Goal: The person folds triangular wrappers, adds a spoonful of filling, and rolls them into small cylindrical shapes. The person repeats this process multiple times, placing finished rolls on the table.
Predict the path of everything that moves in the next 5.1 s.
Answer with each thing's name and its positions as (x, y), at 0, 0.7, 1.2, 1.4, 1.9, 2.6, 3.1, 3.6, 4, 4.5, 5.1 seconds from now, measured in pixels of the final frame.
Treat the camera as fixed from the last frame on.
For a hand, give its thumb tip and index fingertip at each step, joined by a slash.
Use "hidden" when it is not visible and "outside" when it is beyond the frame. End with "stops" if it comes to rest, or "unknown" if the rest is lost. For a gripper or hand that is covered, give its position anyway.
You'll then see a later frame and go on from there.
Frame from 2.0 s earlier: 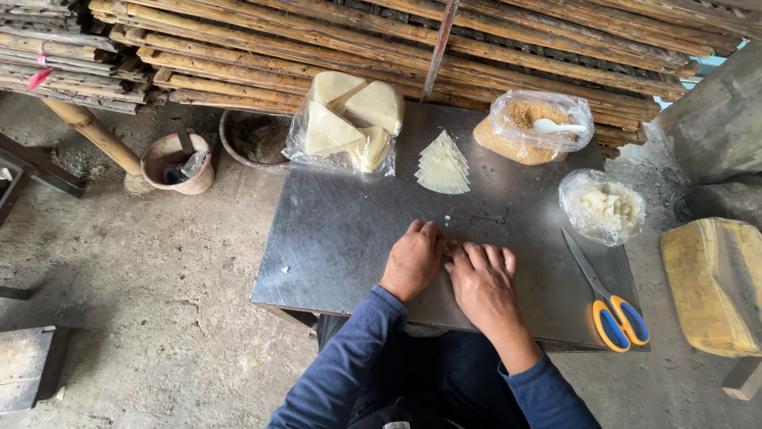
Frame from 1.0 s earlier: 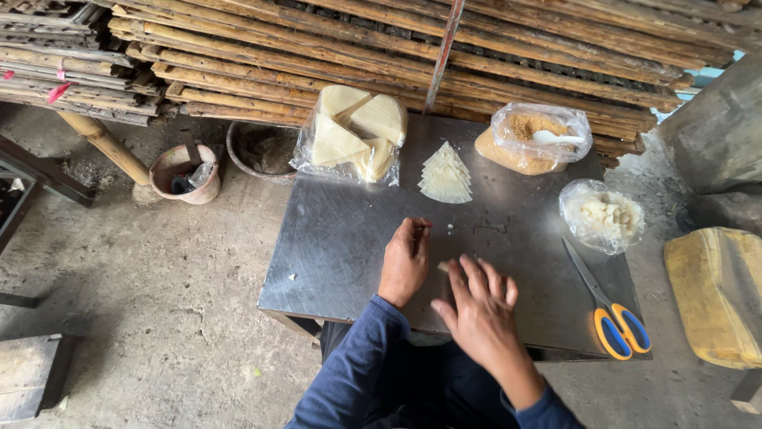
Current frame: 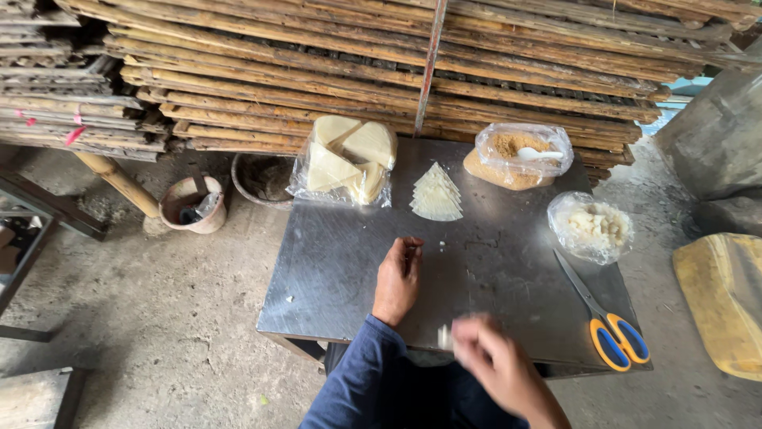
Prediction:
pale triangular wrapper: (436, 203) (436, 203) (436, 203) (436, 203) (436, 203) (439, 197) (452, 207) (492, 213) (444, 258) (436, 276) (443, 285)
left hand: (418, 249)/(417, 243) (419, 248)/(418, 245) (413, 209)/(412, 206) (415, 213)/(412, 211) (416, 218)/(412, 215) (433, 211)/(426, 209) (430, 212)/(427, 208) (427, 211)/(428, 206) (415, 224)/(411, 220) (415, 238)/(408, 238) (429, 290)/(418, 284)
right hand: (461, 350)/(461, 341) (442, 370)/(444, 361) (477, 273)/(469, 268) (453, 221)/(450, 216) (433, 228)/(437, 214) (437, 219)/(439, 210) (460, 206)/(461, 206) (503, 204)/(503, 198) (447, 279)/(445, 264) (425, 295)/(430, 281) (548, 162)/(550, 158)

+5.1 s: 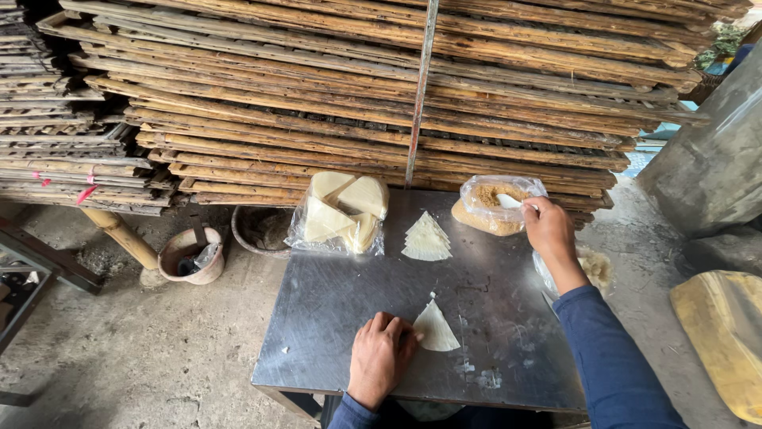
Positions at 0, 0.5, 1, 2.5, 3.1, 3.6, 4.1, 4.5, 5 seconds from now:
white plastic spoon: (513, 203) (512, 201) (514, 199) (439, 327) (510, 214) (498, 201) stops
left hand: (418, 335)/(408, 330) (414, 336)/(409, 330) (416, 333)/(408, 323) (409, 327)/(406, 323) (411, 328)/(406, 318) (411, 324)/(412, 318) (418, 339)/(420, 330) stops
right hand: (525, 206)/(527, 201) (526, 206)/(525, 200) (538, 207)/(535, 205) (470, 339)/(460, 326) (542, 235)/(535, 224) (468, 323)/(466, 306) (454, 344)/(448, 331) (448, 337)/(441, 324) (444, 336)/(445, 323)

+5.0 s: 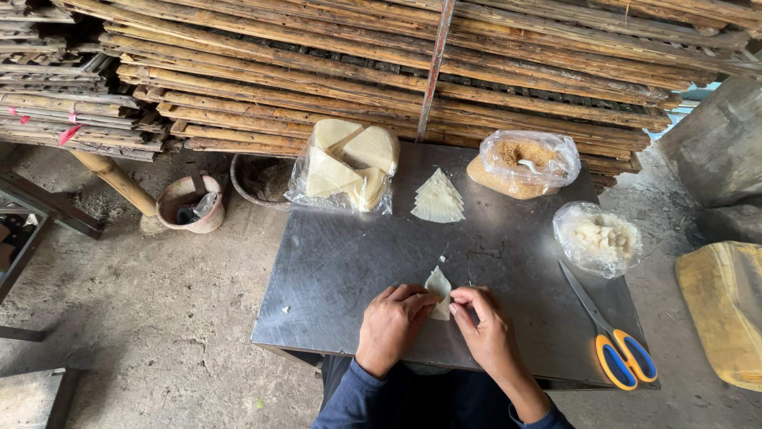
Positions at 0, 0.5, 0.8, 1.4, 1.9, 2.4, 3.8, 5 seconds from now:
pale triangular wrapper: (438, 294) (438, 293) (438, 289) (438, 282) (437, 282) (439, 283) (436, 279) (434, 278)
left hand: (429, 307)/(433, 298) (429, 309)/(432, 300) (429, 308)/(432, 298) (431, 303)/(432, 293) (431, 298)/(432, 288) (430, 283)/(429, 275) (433, 285)/(432, 279) (430, 278)/(426, 273)
right hand: (453, 306)/(455, 292) (448, 308)/(450, 296) (445, 312)/(442, 301) (446, 309)/(443, 300) (448, 292)/(447, 287) (448, 286)/(448, 280) (437, 293)/(440, 286) (438, 287)/(439, 280)

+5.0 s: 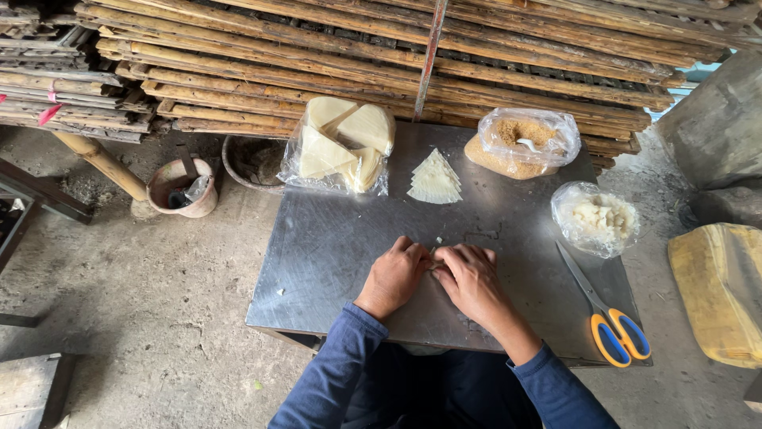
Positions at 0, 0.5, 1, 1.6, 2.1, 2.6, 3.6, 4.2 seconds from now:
pale triangular wrapper: (432, 261) (429, 257) (425, 251) (427, 254) (431, 255) (434, 403) hidden hidden
left hand: (429, 262)/(424, 256) (407, 243)/(409, 234) (407, 244)/(408, 235) (407, 243)/(408, 234) (408, 242)/(408, 235) (411, 245)/(411, 235) (416, 192)/(407, 187) (418, 193)/(411, 195)
right hand: (436, 270)/(438, 263) (430, 278)/(435, 255) (419, 280)/(433, 238) (420, 284)/(434, 246) (435, 262)/(432, 250) (442, 407)/(437, 393) (466, 239)/(462, 232) (464, 233)/(443, 232)

